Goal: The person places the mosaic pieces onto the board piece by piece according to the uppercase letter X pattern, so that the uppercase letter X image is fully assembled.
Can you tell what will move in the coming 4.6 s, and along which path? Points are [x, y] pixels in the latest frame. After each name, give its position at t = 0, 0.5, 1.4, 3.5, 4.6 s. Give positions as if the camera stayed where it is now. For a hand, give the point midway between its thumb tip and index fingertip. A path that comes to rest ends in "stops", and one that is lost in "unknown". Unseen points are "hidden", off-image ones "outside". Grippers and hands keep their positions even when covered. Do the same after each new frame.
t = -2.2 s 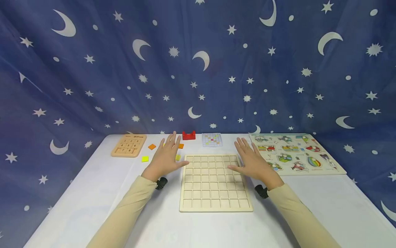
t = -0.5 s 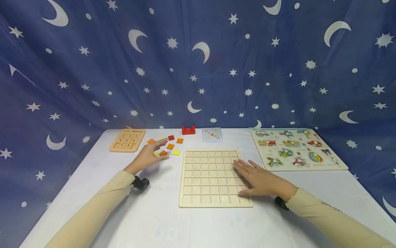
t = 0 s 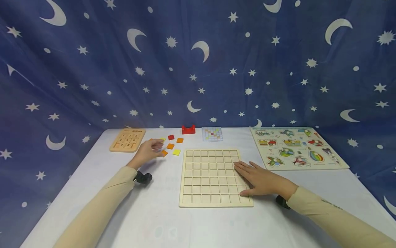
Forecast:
left hand: [163, 148] [165, 148] [165, 150] [167, 157] [167, 155]

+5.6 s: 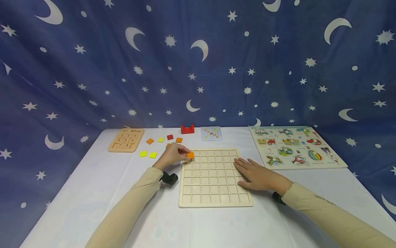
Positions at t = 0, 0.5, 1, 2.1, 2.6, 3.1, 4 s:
left hand: [190, 157] [193, 158] [195, 159] [195, 159] [194, 158] [180, 147] [169, 145]

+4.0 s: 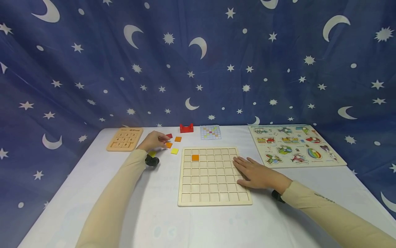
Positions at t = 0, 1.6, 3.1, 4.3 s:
orange square mosaic tile: [168, 145] [168, 146] [187, 147] [202, 161]
left hand: [168, 144] [168, 147] [187, 149] [202, 163]

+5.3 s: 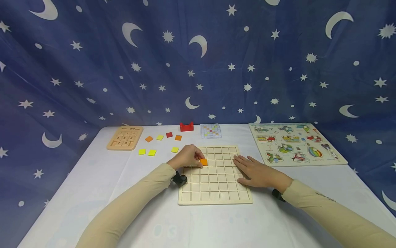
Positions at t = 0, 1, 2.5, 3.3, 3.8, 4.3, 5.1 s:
left hand: [203, 164] [203, 164] [179, 137] [166, 133] [168, 135] [169, 137] [168, 141]

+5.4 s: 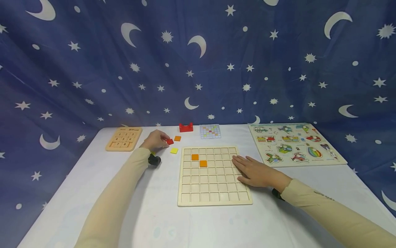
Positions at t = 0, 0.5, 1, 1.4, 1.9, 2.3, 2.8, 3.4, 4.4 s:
red square mosaic tile: [170, 141] [170, 142] [170, 142] [169, 142] [171, 142] [179, 143] [194, 151] [205, 163] [212, 169]
left hand: [169, 143] [169, 144] [169, 145] [168, 144] [171, 143] [178, 146] [193, 153] [204, 165] [210, 172]

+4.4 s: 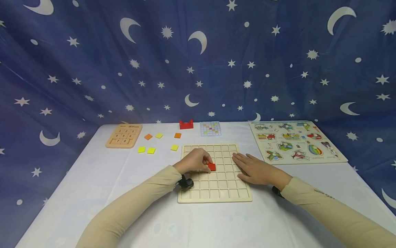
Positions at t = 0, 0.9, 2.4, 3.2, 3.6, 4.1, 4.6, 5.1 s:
left hand: [210, 169] [210, 169] [173, 143] [174, 148] [174, 149] [173, 149] [173, 148] [176, 147]

